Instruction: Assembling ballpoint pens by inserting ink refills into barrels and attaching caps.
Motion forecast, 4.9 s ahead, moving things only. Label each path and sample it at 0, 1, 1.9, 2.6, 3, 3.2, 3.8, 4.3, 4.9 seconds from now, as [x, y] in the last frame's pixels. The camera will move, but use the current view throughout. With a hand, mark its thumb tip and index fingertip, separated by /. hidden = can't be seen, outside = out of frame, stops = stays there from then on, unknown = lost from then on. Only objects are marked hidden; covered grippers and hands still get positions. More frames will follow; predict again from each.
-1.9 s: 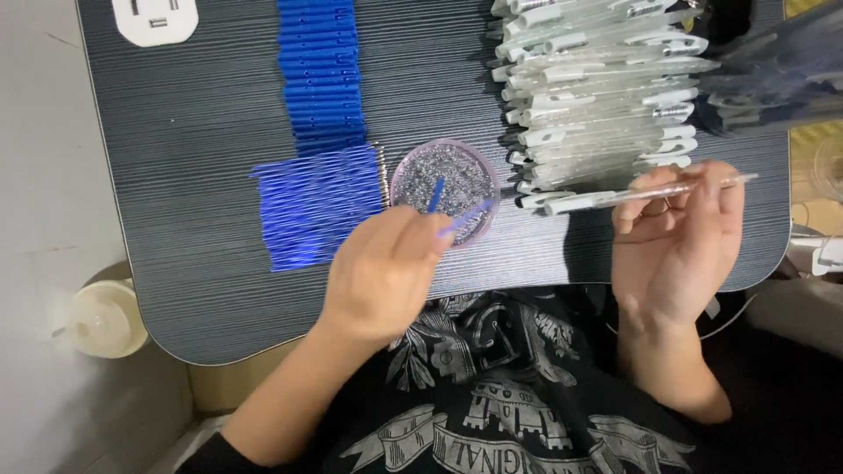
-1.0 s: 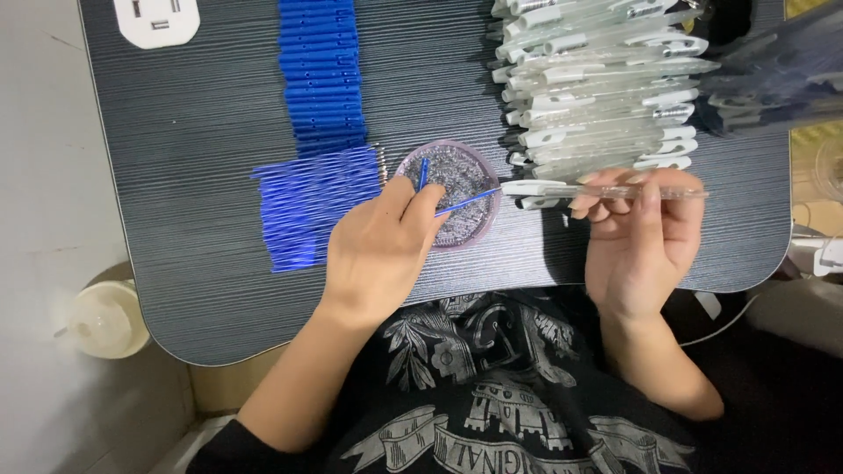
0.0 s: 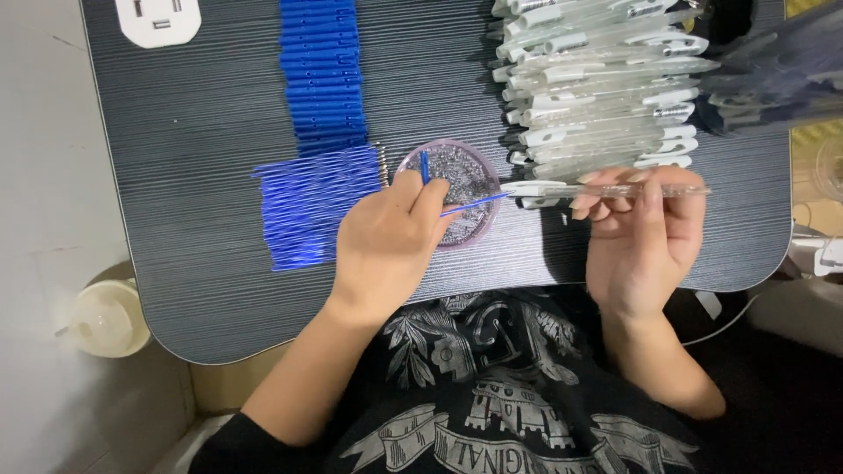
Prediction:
clear pen barrel with white clip: [606, 191] [567, 194] [546, 200] [578, 205] [561, 202] [556, 202] [550, 201] [602, 191] [504, 227]
thin blue ink refill: [458, 209] [429, 232] [428, 225] [424, 221] [425, 226] [432, 226] [454, 224] [457, 227] [469, 245]
blue plastic pen cap: [425, 171] [422, 185] [428, 189] [420, 187] [426, 187] [425, 186] [397, 178] [398, 184] [354, 250]
left hand: [449, 212]/[438, 185] [448, 221]/[439, 207] [440, 196]/[428, 239] [429, 191]/[417, 245] [435, 191]/[421, 247] [435, 191]/[418, 247] [439, 218]/[415, 229] [431, 210]/[408, 241] [434, 320]/[442, 278]
right hand: [650, 188]/[647, 183] [615, 188]/[611, 180] [602, 191]/[587, 185] [640, 200]/[624, 193] [619, 191]/[605, 188] [616, 193]/[601, 187] [610, 186]/[594, 178] [664, 186]/[655, 172] [570, 201]/[553, 197]

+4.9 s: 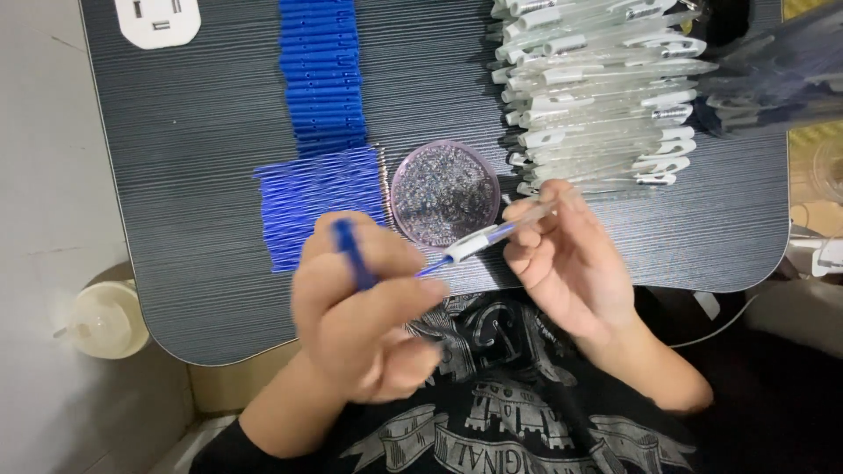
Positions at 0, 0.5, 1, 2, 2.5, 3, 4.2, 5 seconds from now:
clear pen barrel with white clip: [503, 229] [594, 190] [590, 211] [518, 280] hidden hidden hidden hidden
thin blue ink refill: [468, 248] [604, 187] [593, 210] [525, 281] hidden hidden hidden hidden
blue plastic pen cap: [352, 254] [466, 223] [466, 250] hidden hidden hidden hidden hidden
clear pen barrel with white clip: hidden hidden hidden [588, 198] [588, 198] [588, 198] [581, 236] [583, 246]
left hand: [433, 324]/[440, 282] [427, 263]/[430, 243] [444, 269]/[434, 251] [420, 243]/[411, 263] [412, 262]/[418, 269] [415, 257]/[427, 261] [451, 204]/[448, 196] [403, 218]/[393, 194]
right hand: [569, 203]/[552, 198] [648, 181]/[637, 169] [657, 199]/[639, 196] [557, 298]/[573, 273] unknown

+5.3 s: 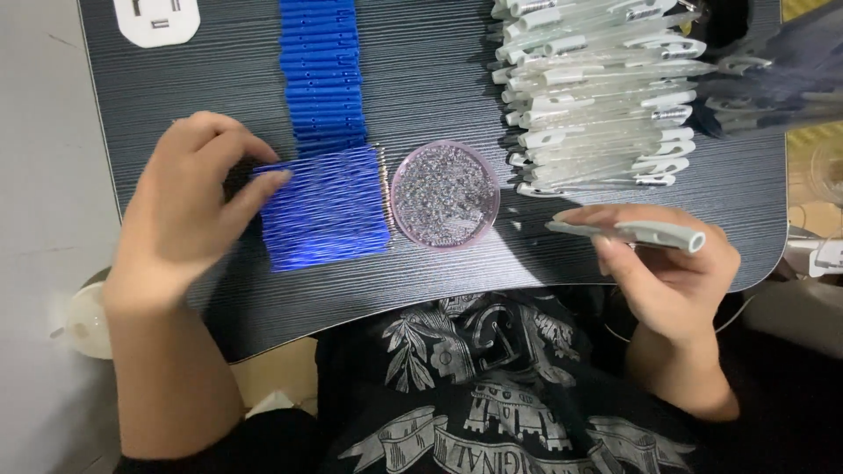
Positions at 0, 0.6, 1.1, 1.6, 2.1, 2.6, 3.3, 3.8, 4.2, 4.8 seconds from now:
clear pen barrel with white clip: [624, 232] [589, 234] [542, 193] [547, 197] [526, 235] [581, 215] [575, 252] [518, 228] [510, 242] [517, 249]
thin blue ink refill: [316, 159] [333, 155] [410, 202] [434, 216] [488, 239] hidden hidden hidden hidden hidden
blue plastic pen cap: hidden hidden hidden hidden hidden [319, 145] [359, 169] [415, 202] [428, 214] [429, 213]
left hand: [278, 179]/[267, 161] [282, 178]/[270, 174] [347, 207]/[334, 211] [381, 248]/[382, 229] [463, 295]/[434, 226] [301, 151]/[292, 138] [340, 183]/[340, 174] [374, 201]/[391, 211] [419, 224]/[415, 217] [424, 223]/[421, 217]
right hand: [600, 248]/[607, 229] [564, 242]/[569, 217] [533, 196]/[537, 178] [544, 196]/[543, 180] [517, 241]/[512, 214] [548, 230]/[545, 207] [536, 231]/[526, 215] [507, 209]/[499, 187] [497, 215]/[487, 201] [493, 223]/[487, 206]

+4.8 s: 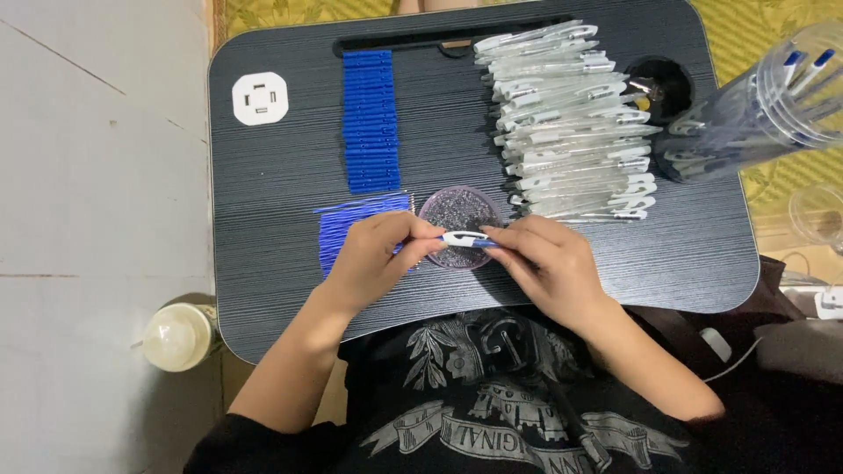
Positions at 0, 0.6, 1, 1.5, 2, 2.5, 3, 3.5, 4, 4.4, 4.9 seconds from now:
clear pen barrel with white clip: [495, 242] [489, 243] [488, 243] [657, 243] hidden hidden hidden hidden hidden hidden hidden
clear pen barrel with white clip: hidden hidden hidden [575, 222] [575, 222] [575, 222] [564, 231] [602, 223] [550, 210] [521, 214] [574, 203]
left hand: [439, 246]/[436, 240] [441, 243]/[429, 251] [431, 231]/[425, 257] [424, 240]/[422, 243] [410, 227]/[418, 240] [415, 229]/[420, 236] [457, 234]/[458, 221] [458, 236]/[456, 232] [458, 245]/[454, 236] [457, 245]/[453, 225] [342, 200]/[338, 202]
right hand: [492, 247]/[486, 233] [490, 235]/[486, 233] [493, 238]/[478, 230] [716, 210]/[810, 149] outside/[833, 122] [590, 222]/[587, 203] [567, 230]/[569, 224] [603, 226]/[611, 217] [595, 195]/[591, 190] [559, 198]/[555, 197] [596, 189]/[584, 180]

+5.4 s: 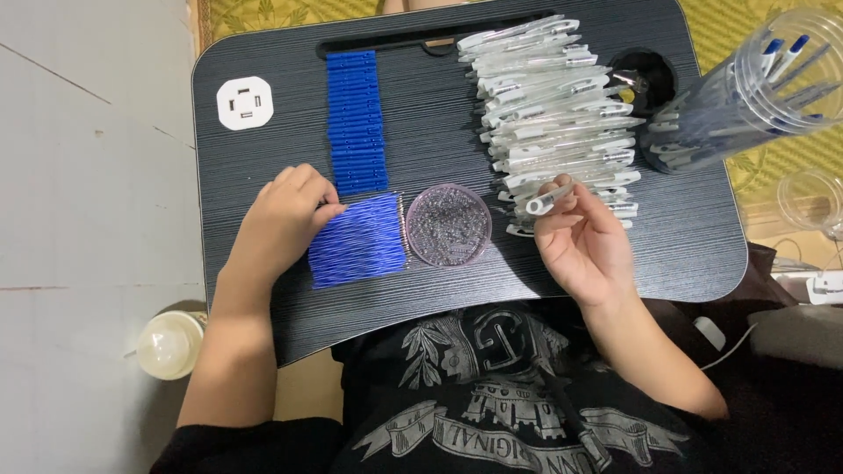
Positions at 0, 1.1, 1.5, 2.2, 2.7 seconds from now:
clear pen barrel with white clip: [553, 198] [539, 192] [526, 200] stops
thin blue ink refill: [358, 200] [421, 213] [431, 217] [441, 224] [524, 197]
left hand: [339, 207]/[332, 205] [376, 222]/[389, 224] [379, 223]/[399, 223] [390, 237]/[409, 227] [376, 151]/[361, 106]

